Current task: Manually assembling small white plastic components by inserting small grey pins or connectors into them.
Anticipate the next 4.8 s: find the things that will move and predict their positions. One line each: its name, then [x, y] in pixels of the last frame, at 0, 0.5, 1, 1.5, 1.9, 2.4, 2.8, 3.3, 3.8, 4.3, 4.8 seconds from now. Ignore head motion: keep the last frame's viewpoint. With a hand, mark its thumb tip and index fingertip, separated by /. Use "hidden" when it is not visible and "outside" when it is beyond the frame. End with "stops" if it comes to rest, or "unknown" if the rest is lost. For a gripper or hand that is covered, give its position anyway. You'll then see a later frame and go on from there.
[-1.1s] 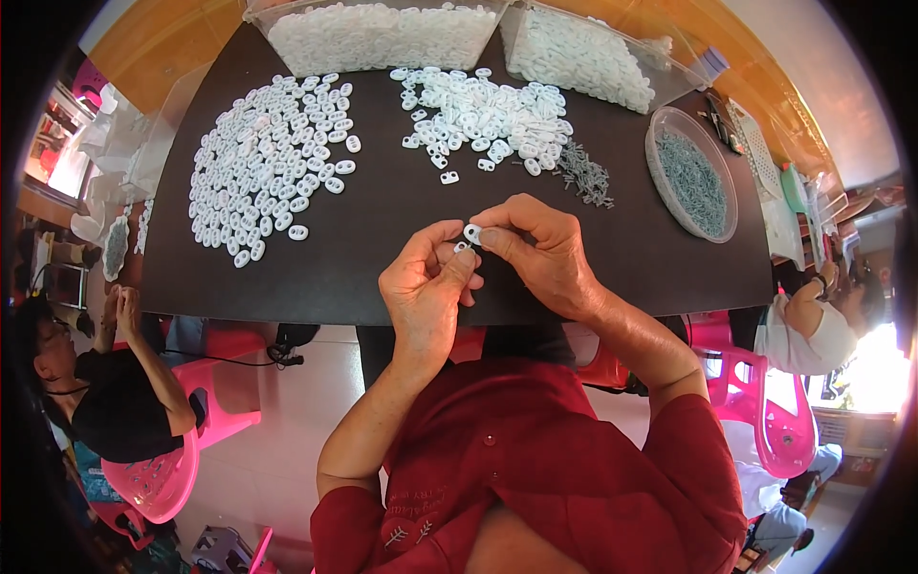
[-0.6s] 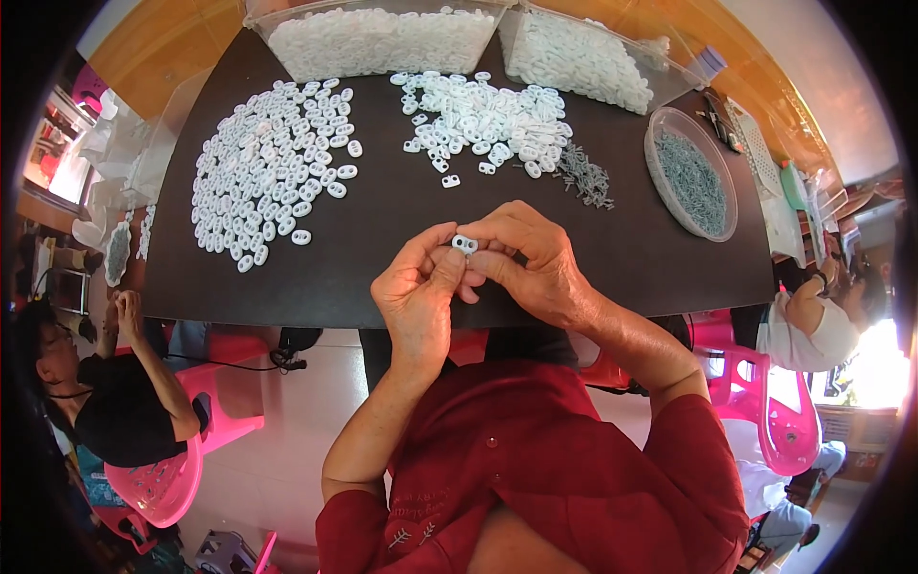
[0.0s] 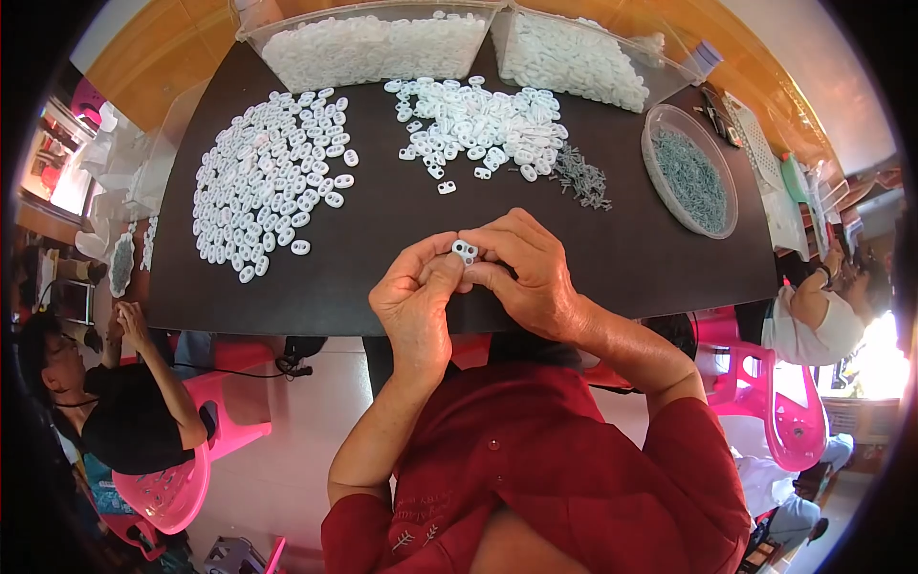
white oval two-hole plastic shell: [465, 248] [463, 246] [457, 255] [453, 260] [450, 266] [448, 270] [446, 257] outside hidden hidden hidden
small white two-hole plastic insert: [468, 260] [467, 256] [461, 267] [457, 272] [455, 278] [451, 279] [448, 262] outside hidden hidden hidden
small white two-hole plastic insert: [446, 187] [446, 187] [446, 187] [446, 187] [446, 187] [446, 187] [446, 187] [462, 204] [477, 220] [490, 235] [487, 243]
left hand: [452, 255]/[453, 235] [455, 253]/[454, 234] [444, 268]/[445, 239] [438, 275]/[440, 245] [424, 283]/[434, 255] [429, 281]/[439, 259] [426, 266]/[434, 245] [448, 192]/[452, 181] [448, 197]/[446, 191] [493, 229]/[494, 216] [486, 240]/[489, 237]
right hand: [477, 268]/[471, 240] [475, 263]/[473, 239] [458, 273]/[465, 238] [453, 276]/[462, 251] [454, 276]/[458, 251] [447, 272]/[457, 253] [460, 252]/[461, 240] outside [490, 54]/[489, 47] [504, 231]/[500, 229] [503, 254]/[499, 258]

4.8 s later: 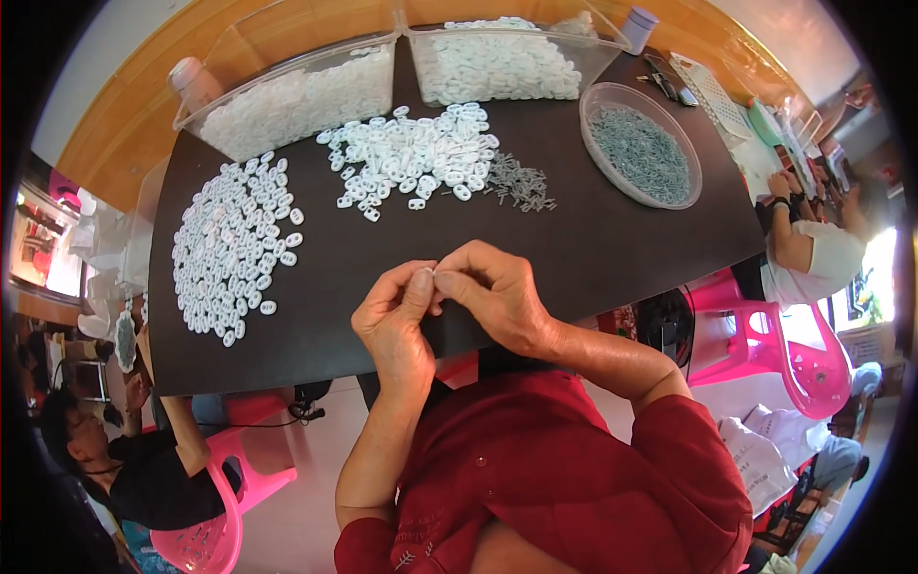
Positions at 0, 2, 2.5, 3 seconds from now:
small white two-hole plastic insert: [429, 271] [435, 285] stops
left hand: [423, 271]/[428, 267] [440, 284]/[444, 282] stops
right hand: [443, 280]/[441, 284] [457, 286]/[454, 273] [458, 292]/[452, 274] [448, 288]/[445, 276]

